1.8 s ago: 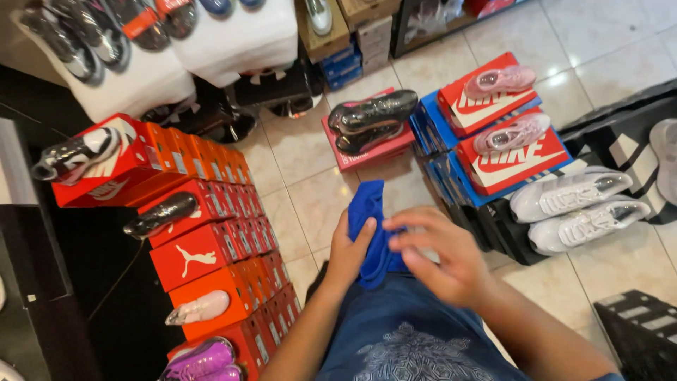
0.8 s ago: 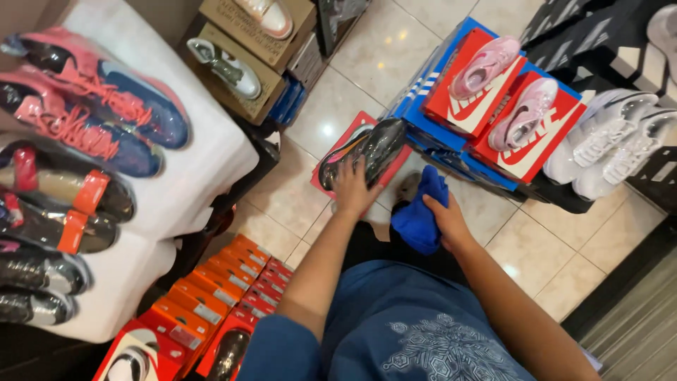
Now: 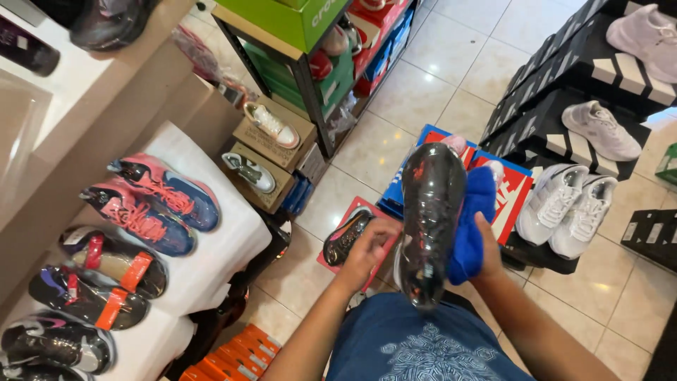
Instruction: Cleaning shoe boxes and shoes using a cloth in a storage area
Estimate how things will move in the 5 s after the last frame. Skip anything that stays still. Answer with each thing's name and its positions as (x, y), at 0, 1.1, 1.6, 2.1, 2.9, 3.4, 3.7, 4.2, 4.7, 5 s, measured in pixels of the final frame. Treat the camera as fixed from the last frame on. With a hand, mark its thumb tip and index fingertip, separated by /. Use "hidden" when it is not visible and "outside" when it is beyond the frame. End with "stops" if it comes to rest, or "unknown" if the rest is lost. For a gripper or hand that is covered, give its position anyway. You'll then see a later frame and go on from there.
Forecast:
blue cloth: (472, 224) (456, 196) (406, 228) (372, 226) (429, 148) (452, 132) (422, 167) (412, 155) (395, 191) (405, 182)
single black plastic-wrapped sneaker: (429, 222) (406, 229) (375, 200) (380, 184) (396, 221) (403, 224) (398, 246) (370, 199) (337, 181) (348, 193)
left hand: (386, 251)/(400, 230) (395, 239)/(400, 206) (372, 220)/(374, 188) (376, 237)/(375, 219) (383, 234)/(375, 200) (394, 231)/(383, 195) (385, 249)/(391, 222) (370, 226)/(359, 184) (331, 211)/(334, 178) (336, 207)/(343, 178)
right hand: (476, 208)/(461, 196) (433, 216)/(464, 168) (390, 243)/(416, 193) (368, 251)/(383, 239) (416, 179)/(437, 122) (419, 191)/(451, 134) (398, 211)/(418, 173) (390, 221)/(407, 160) (380, 257)/(391, 204) (394, 240)/(393, 191)

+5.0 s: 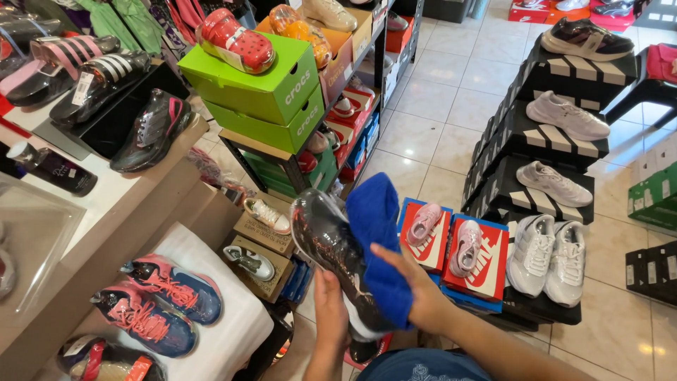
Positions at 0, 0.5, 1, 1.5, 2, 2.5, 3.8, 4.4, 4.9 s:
blue cloth: (379, 241) (343, 237) (406, 234) (411, 223) (407, 219) (390, 248) (437, 250) (401, 235) (395, 192)
single black plastic-wrapped sneaker: (337, 260) (373, 311) (311, 258) (382, 269) (374, 272) (357, 254) (396, 244) (373, 284) (386, 294)
left hand: (327, 272)/(332, 248) (322, 267)/(309, 246) (306, 279)/(300, 260) (364, 272)/(374, 254) (377, 287)/(362, 253) (355, 269)/(336, 237) (369, 252)/(364, 236) (368, 297)/(359, 245) (359, 274)/(370, 241)
right hand: (380, 293)/(369, 249) (360, 281)/(340, 255) (387, 284)/(403, 246) (404, 233)/(398, 211) (386, 273)/(391, 234) (387, 265)/(381, 229) (435, 221)/(411, 215) (383, 285)/(391, 248) (388, 240)/(388, 208)

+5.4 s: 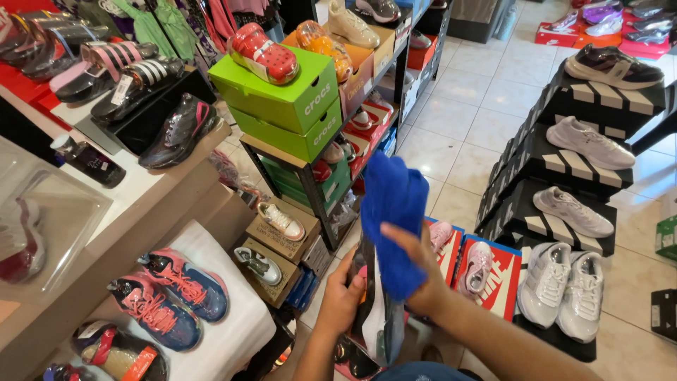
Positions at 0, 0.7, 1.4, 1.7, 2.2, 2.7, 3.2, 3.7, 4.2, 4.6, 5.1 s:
blue cloth: (395, 217) (400, 216) (351, 256) (395, 206) (397, 201) (405, 204) (420, 204) (394, 281) (405, 268) (399, 265) (431, 240)
single black plastic-wrapped sneaker: (379, 302) (383, 294) (386, 248) (387, 281) (383, 270) (394, 287) (392, 293) (354, 271) (367, 300) (364, 297) (384, 270)
left hand: (361, 278)/(363, 244) (370, 295)/(377, 257) (378, 285)/(365, 258) (395, 303)/(367, 248) (402, 289)/(370, 237) (401, 297)/(377, 248) (382, 284)/(383, 248) (336, 277)/(352, 255) (353, 307)/(343, 262) (331, 302)/(358, 290) (358, 296)/(351, 253)
right hand: (383, 267)/(381, 228) (410, 203)/(381, 217) (370, 299)/(359, 283) (414, 234)/(403, 213) (408, 254)/(395, 230) (434, 215)/(420, 194) (412, 253)/(412, 218) (378, 330)/(386, 292) (385, 316)/(406, 267) (388, 322)/(391, 282) (394, 303)/(404, 260)

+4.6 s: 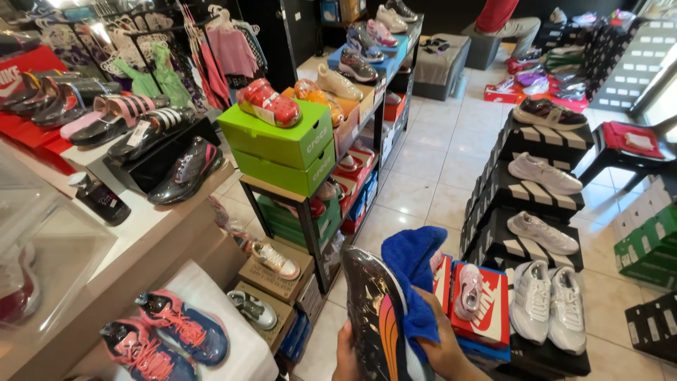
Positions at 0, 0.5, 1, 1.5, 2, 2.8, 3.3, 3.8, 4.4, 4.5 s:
blue cloth: (415, 273) (439, 250) (414, 251) (437, 224) (421, 239) (469, 295) (640, 328) outside outside outside
single black plastic-wrapped sneaker: (379, 315) (400, 281) (394, 289) (425, 286) (406, 280) (396, 281) (559, 334) outside outside outside
left hand: (348, 322)/(372, 309) (380, 305)/(367, 269) (391, 298)/(386, 267) (416, 300)/(404, 266) (403, 290)/(385, 258) (381, 289)/(384, 266) (568, 364)/(545, 316) outside outside outside
right hand: (411, 327)/(409, 289) (411, 313)/(417, 270) (430, 305)/(412, 258) (436, 258)/(435, 224) (419, 286)/(417, 239) (462, 365)/(464, 310) outside/(617, 346) outside outside outside

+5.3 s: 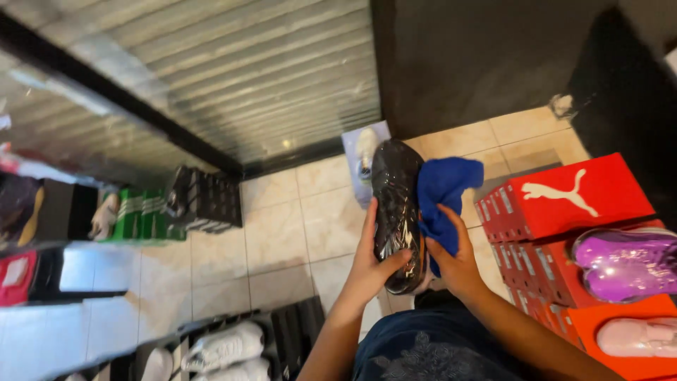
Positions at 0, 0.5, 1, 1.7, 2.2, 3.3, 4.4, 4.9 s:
blue cloth: (444, 196) (585, 174) (558, 202) (584, 204) (539, 217) (529, 188) (578, 204) (483, 353)
single black plastic-wrapped sneaker: (399, 216) (538, 191) (538, 143) (601, 155) (591, 175) (587, 190) stops
left hand: (420, 250)/(379, 195) (513, 208)/(554, 171) (595, 113)/(605, 142) (609, 157)/(586, 156) (583, 193)/(574, 173) (575, 203)/(574, 182) (594, 187)/(597, 199) (490, 352)/(503, 370)
right hand: (426, 240)/(440, 206) (615, 172)/(577, 171) (542, 214)/(557, 200) (557, 192)/(588, 211) (528, 202)/(539, 217) (540, 178)/(538, 196) (578, 204)/(587, 212) (484, 341)/(485, 373)

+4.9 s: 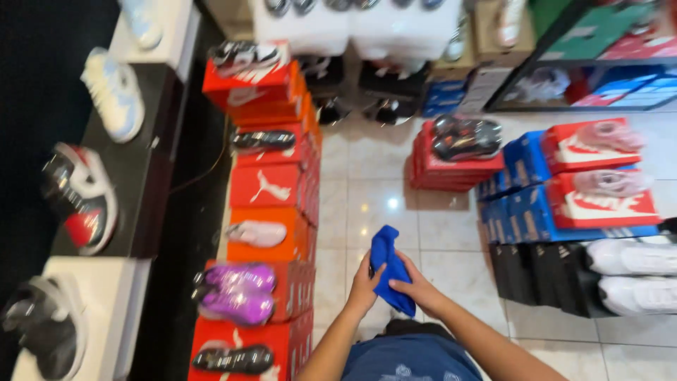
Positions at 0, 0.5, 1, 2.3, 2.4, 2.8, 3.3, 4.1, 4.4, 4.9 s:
blue cloth: (390, 269) (417, 220) (459, 144) (485, 136) (485, 134) (532, 117) (653, 36) outside outside outside
pair of black sneakers with orange-pink stripe: (465, 139) (465, 139) (465, 139) (466, 125) (467, 122) (514, 94) (574, 74) outside (617, 1) (609, 10)
left hand: (384, 268)/(375, 249) (412, 213)/(407, 196) (430, 129)/(431, 126) (473, 115)/(473, 109) (477, 111)/(477, 105) (524, 59)/(536, 61) (577, 23)/(584, 42) outside outside outside
right hand: (391, 284)/(393, 252) (411, 227)/(425, 208) (457, 134)/(470, 143) (496, 127)/(494, 148) (496, 123)/(493, 146) (527, 114)/(537, 123) (627, 34)/outside outside outside outside

